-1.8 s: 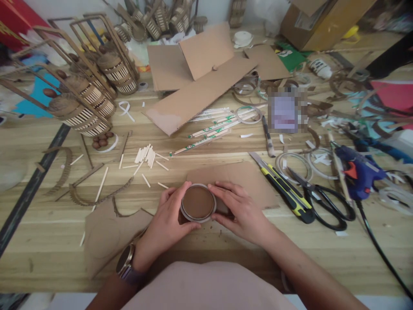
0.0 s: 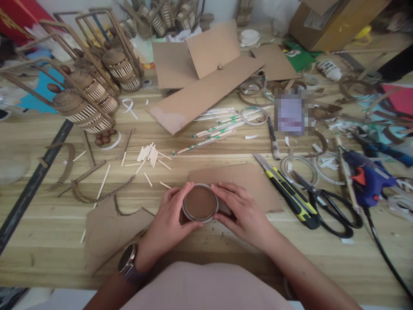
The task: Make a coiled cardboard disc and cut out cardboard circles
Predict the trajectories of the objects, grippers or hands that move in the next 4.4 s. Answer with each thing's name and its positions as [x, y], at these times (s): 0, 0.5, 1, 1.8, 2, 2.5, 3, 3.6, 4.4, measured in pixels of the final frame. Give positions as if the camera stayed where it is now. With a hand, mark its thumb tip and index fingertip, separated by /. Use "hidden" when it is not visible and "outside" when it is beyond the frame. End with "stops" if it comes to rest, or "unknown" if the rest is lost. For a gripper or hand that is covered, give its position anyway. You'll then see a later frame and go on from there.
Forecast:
black and clear pen: [273, 139] [273, 139] [273, 139] [305, 163] [296, 181] [256, 206] [256, 203] [224, 206] [219, 202]
left hand: [199, 220]/[192, 182] [196, 218]/[193, 183] [195, 214]/[198, 184] [196, 216]/[196, 176] [195, 218]/[191, 174] stops
right hand: [215, 212]/[208, 187] [218, 211]/[211, 187] [273, 172]/[265, 168] [298, 158]/[278, 149] [295, 182]/[278, 172] [236, 205]/[244, 202] [249, 193]/[233, 196] [205, 209]/[203, 209] [199, 202]/[195, 201]

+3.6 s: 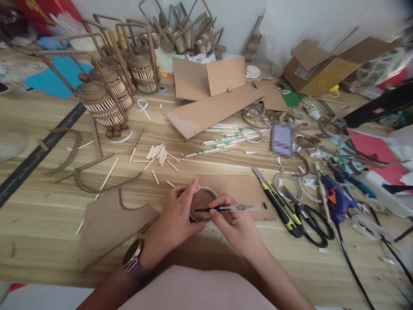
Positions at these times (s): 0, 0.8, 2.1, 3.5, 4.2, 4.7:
black and clear pen: [231, 208] [226, 204] [230, 203] [227, 208] [231, 195] [232, 214]
right hand: [212, 209]/[210, 210] [205, 203]/[202, 202] [211, 200]/[207, 200] [209, 207]/[205, 208] [218, 204]/[221, 214] [218, 210]/[215, 202]

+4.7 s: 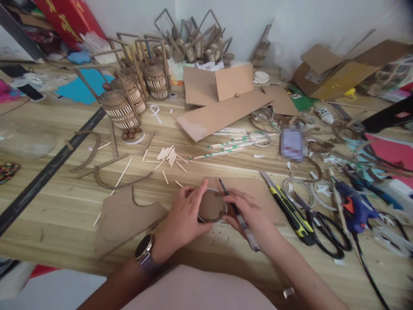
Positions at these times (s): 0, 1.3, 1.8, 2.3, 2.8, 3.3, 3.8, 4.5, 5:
black and clear pen: [239, 216] [234, 199] [231, 187] [230, 187] [259, 190] [234, 206] [238, 206] [259, 208] [227, 187]
right hand: [225, 212]/[222, 203] [216, 201]/[218, 217] [216, 194]/[225, 208] [218, 196]/[225, 208] [234, 189]/[229, 193] [216, 207]/[210, 207] [218, 200]/[212, 201] [237, 204]/[234, 212] [218, 197]/[223, 207]

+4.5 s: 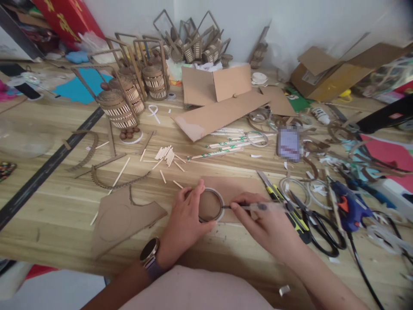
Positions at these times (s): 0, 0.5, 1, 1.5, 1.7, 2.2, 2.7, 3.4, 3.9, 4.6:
black and clear pen: [256, 207] [224, 186] [224, 181] [235, 202] [233, 204] [249, 219] [231, 204] [232, 199] [227, 199] [229, 175]
right hand: [234, 203]/[231, 210] [215, 196]/[220, 206] [207, 186]/[207, 190] [216, 200]/[210, 200] [213, 201]/[206, 201] [225, 208]/[220, 211] [212, 200]/[206, 200] [216, 204]/[217, 212] [214, 203]/[215, 213] [216, 175]/[213, 177]

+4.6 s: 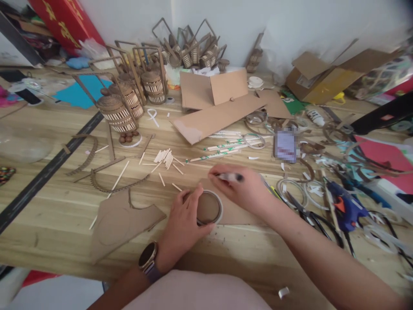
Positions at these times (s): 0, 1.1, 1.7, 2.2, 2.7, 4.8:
thin white tape roll: [208, 208] [246, 165] [249, 165] [249, 165] [249, 165] hidden
rectangular cardboard sheet: [234, 208] [234, 208] [235, 207] [223, 201] [221, 196] [220, 168]
black and clear pen: [227, 177] [264, 163] [243, 218] [284, 190] [271, 176] hidden
left hand: [207, 222]/[203, 188] [186, 206]/[186, 193] [206, 206]/[207, 198] [189, 203]/[188, 198] [191, 205]/[184, 198] [201, 190]/[193, 180]
right hand: [214, 177]/[211, 179] [254, 165]/[252, 161] [228, 225]/[229, 206] [284, 189]/[270, 181] [317, 205]/[308, 205] unknown

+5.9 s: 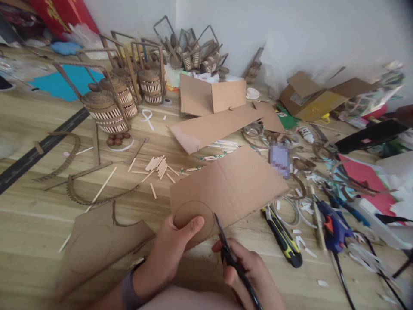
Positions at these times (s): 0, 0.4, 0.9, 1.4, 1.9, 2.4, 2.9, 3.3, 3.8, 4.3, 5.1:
rectangular cardboard sheet: [226, 191] [230, 195] [232, 195] [233, 197] [233, 196] [235, 201] [241, 202] [251, 205] [234, 225] [192, 178] [198, 186]
black scissors: [231, 256] [233, 258] [232, 259] [233, 259] [232, 258] [232, 259] [235, 261] [243, 263] [270, 284] [288, 283] [234, 272]
left hand: [203, 216]/[199, 217] [205, 220]/[201, 223] [206, 222]/[202, 223] [206, 225]/[203, 226] [206, 225]/[201, 223] [208, 226]/[202, 225] [211, 229]/[211, 231] [215, 231]/[215, 231] [213, 232]/[200, 241] [195, 202]/[189, 207] [192, 208]/[193, 215]
right hand: [223, 271]/[213, 258] [222, 276]/[210, 257] [227, 275]/[213, 260] [225, 277]/[211, 260] [224, 275]/[210, 259] [223, 278]/[210, 260] [224, 273]/[213, 266] [230, 276]/[220, 267] [246, 305]/[247, 295] [262, 294]/[260, 280] [217, 287]/[211, 272]

